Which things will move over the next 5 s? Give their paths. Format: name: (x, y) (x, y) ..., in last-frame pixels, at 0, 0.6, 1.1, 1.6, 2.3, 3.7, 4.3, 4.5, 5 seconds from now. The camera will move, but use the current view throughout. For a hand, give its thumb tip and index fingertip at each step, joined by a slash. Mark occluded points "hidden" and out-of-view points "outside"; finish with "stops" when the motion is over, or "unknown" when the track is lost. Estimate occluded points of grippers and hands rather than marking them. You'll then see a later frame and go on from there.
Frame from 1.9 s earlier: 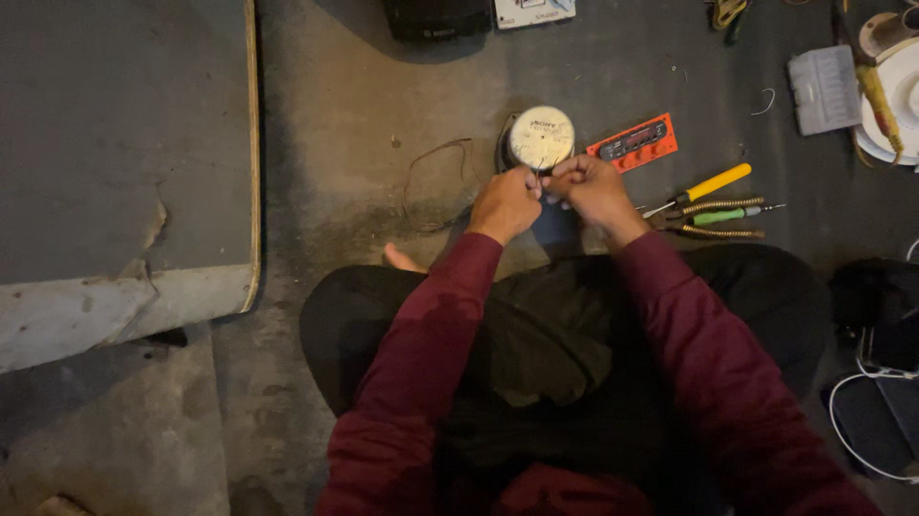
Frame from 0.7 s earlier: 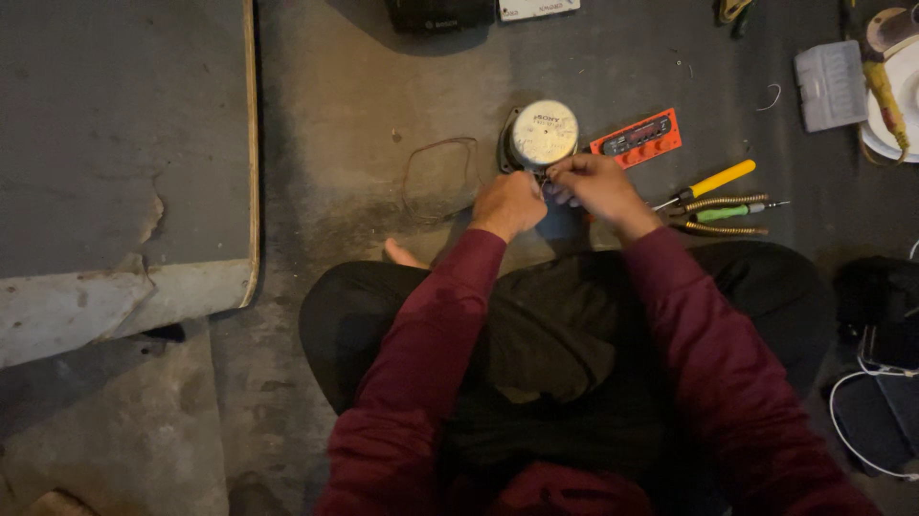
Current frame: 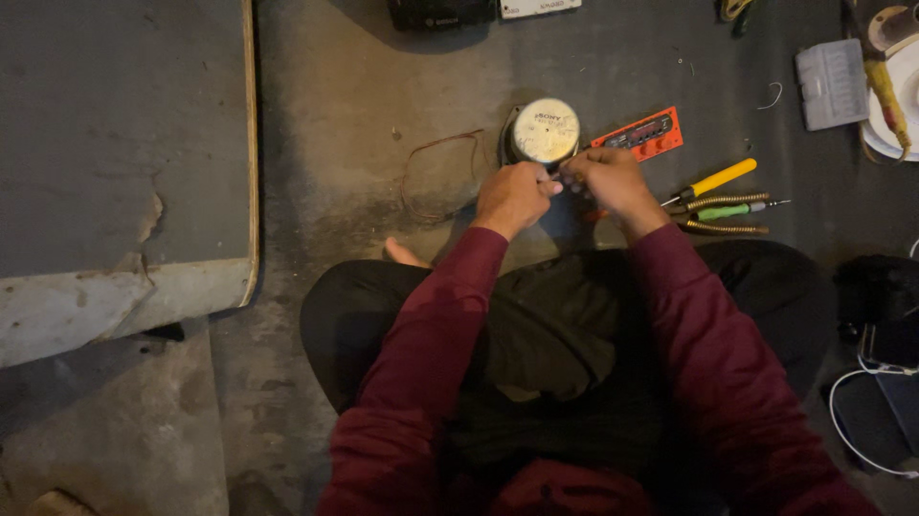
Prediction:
thin red and black wire: (437, 142) (436, 144) (438, 144) (444, 140) (458, 136) (480, 105) (498, 100) (512, 95) (510, 71)
left hand: (559, 186)/(547, 188) (557, 174)/(545, 180) (546, 174)/(539, 177) (524, 154)/(520, 158) (540, 133)/(545, 135) (530, 177)/(512, 141) (458, 147)/(453, 135) (490, 123)/(488, 103) (530, 136)/(538, 112)
right hand: (570, 163)/(565, 170) (567, 154)/(562, 155) (579, 156)/(569, 159) (582, 153)/(577, 158) (572, 139)/(566, 129) (578, 135)/(577, 131) (595, 122)/(598, 120) (609, 114)/(611, 112) (570, 130)/(570, 119)

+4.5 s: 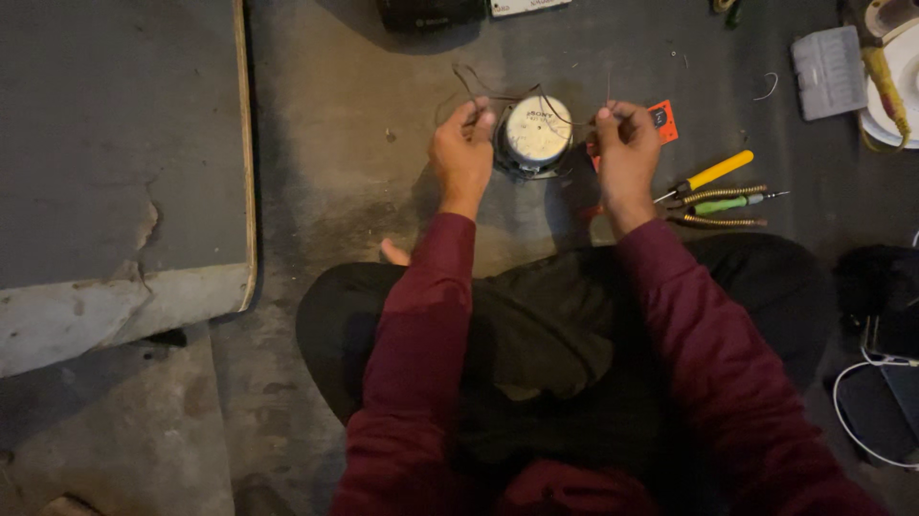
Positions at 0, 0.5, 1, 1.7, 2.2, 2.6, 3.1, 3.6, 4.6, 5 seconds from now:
thin red and black wire: (505, 97) (502, 75) (495, 94) (540, 113) (556, 117) (561, 114) (563, 121) (567, 133) (556, 113) (557, 113)
left hand: (484, 126)/(482, 107) (523, 138)/(531, 115) (539, 145)/(541, 119) (509, 113)/(505, 97) (539, 121)/(534, 120) (538, 126)/(538, 120) (552, 129)/(551, 121) (552, 155)/(547, 151) (551, 142)/(548, 128) (550, 142)/(546, 131)
right hand: (603, 114)/(605, 112) (563, 132)/(563, 121) (560, 135)/(559, 125) (574, 123)/(570, 126) (581, 118)/(578, 119) (600, 109)/(597, 111) (583, 116)/(583, 115) (592, 115)/(594, 113) (563, 126)/(561, 132) (558, 128)/(563, 137)

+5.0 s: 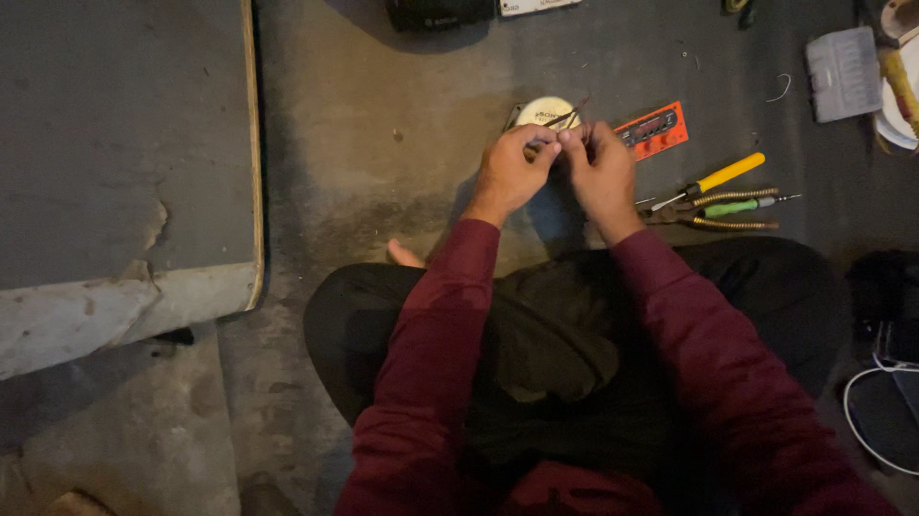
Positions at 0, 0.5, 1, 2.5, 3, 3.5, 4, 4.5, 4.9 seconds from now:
thin red and black wire: (564, 118) (560, 116) (563, 113) (521, 120) (454, 140) (450, 150) stops
red-handled screwdriver: (596, 214) (596, 214) (596, 214) (596, 214) (596, 214) (616, 162) (638, 105) (627, 124) (644, 106)
left hand: (558, 146)/(554, 135) (554, 142)/(554, 134) (557, 142)/(554, 130) (479, 115)/(462, 93) (555, 139)/(559, 115) (525, 143)/(530, 120) (543, 154)/(539, 111) (543, 164)/(543, 120) (537, 166)/(542, 121)
right hand: (565, 132)/(570, 142) (600, 114)/(592, 122) (569, 127)/(566, 129) (627, 102)/(628, 89) (574, 130)/(573, 114) (603, 195)/(608, 189) (638, 104)/(650, 79) (616, 126)/(628, 110) (644, 99)/(659, 81)

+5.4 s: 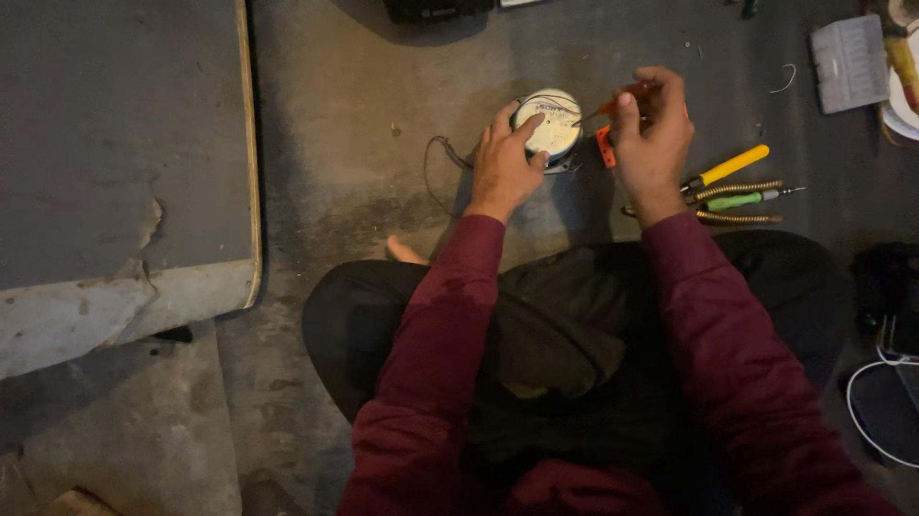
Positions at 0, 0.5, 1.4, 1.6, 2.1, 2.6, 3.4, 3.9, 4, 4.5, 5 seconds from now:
red-handled screwdriver: (626, 99) (594, 106) (603, 109) (597, 107) (576, 111) (618, 109) hidden hidden hidden hidden hidden
left hand: (545, 159)/(539, 115) (538, 162)/(540, 115) (544, 165)/(541, 116) (543, 163)/(540, 117) (544, 164)/(540, 116) (543, 165)/(533, 115) (522, 166)/(528, 101) (530, 168)/(520, 101) (531, 169)/(519, 100) (521, 157)/(523, 103) (497, 134)/(487, 123)
right hand: (627, 94)/(641, 74) (594, 110)/(603, 88) (603, 104)/(612, 82) (601, 104)/(609, 79) (581, 115)/(578, 87) (623, 98)/(627, 83) (563, 165)/(579, 105) (541, 176)/(581, 97) (539, 179)/(584, 94) (531, 166)/(585, 88) (534, 160)/(597, 85)

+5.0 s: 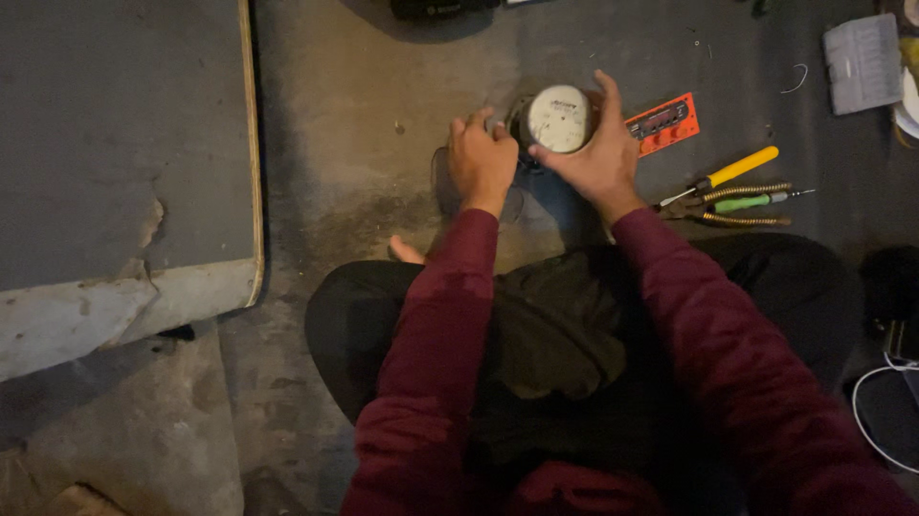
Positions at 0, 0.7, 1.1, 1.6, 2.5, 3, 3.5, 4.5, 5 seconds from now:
round speaker with white magnet back: (557, 123) (559, 107) (537, 131) (540, 133) (532, 128) stops
thin red and black wire: (438, 161) (438, 161) (438, 161) (438, 161) (577, 123) (582, 92) (586, 79) stops
red-handled screwdriver: hidden (581, 165) hidden hidden (667, 96) (631, 74) (565, 115) (575, 113) (592, 101)
left hand: (500, 125)/(490, 113) (533, 117)/(512, 104) (507, 133)/(488, 111) (512, 143)/(494, 115) (519, 141)/(484, 114) (527, 149)/(479, 108) stops
right hand: (538, 152)/(603, 75) (608, 104)/(570, 115) (589, 125)/(589, 132) (553, 130)/(584, 112) (657, 78)/(639, 67) (601, 81)/(607, 70) (547, 119)/(553, 110) (560, 115)/(565, 107) (571, 104)/(575, 99)

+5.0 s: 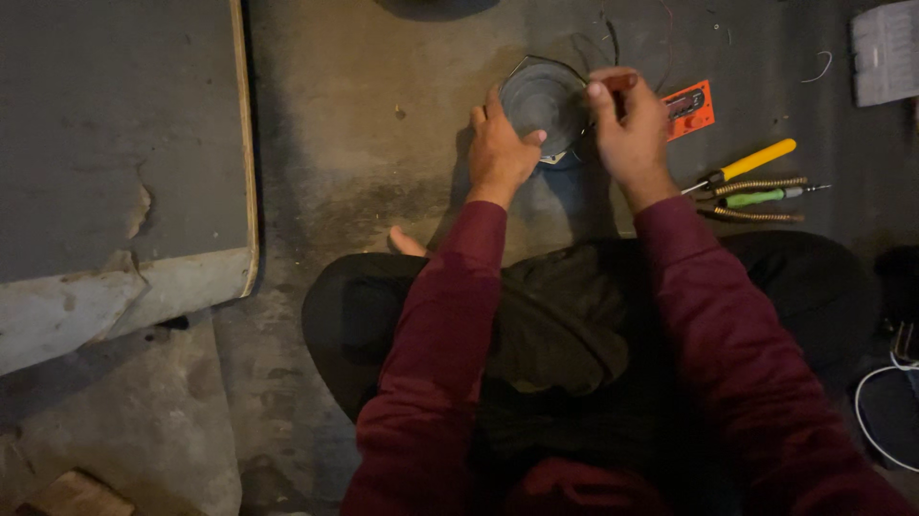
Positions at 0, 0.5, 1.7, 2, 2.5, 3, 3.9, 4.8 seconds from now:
red-handled screwdriver: (615, 83) (590, 98) (584, 107) (583, 106) (659, 76) (649, 77) (633, 75) (662, 80)
left hand: (540, 135)/(489, 86) (528, 123)/(491, 97) (530, 126)/(490, 100) (531, 125)/(490, 99) (537, 127)/(512, 79) (563, 137)/(559, 100) (567, 139)/(558, 99) (568, 135)/(563, 105)
right hand: (592, 85)/(596, 80) (570, 103)/(574, 95) (563, 109)/(570, 100) (563, 109)/(571, 100) (639, 68)/(638, 79) (630, 69)/(631, 76) (618, 75)/(622, 76) (639, 73)/(638, 81)

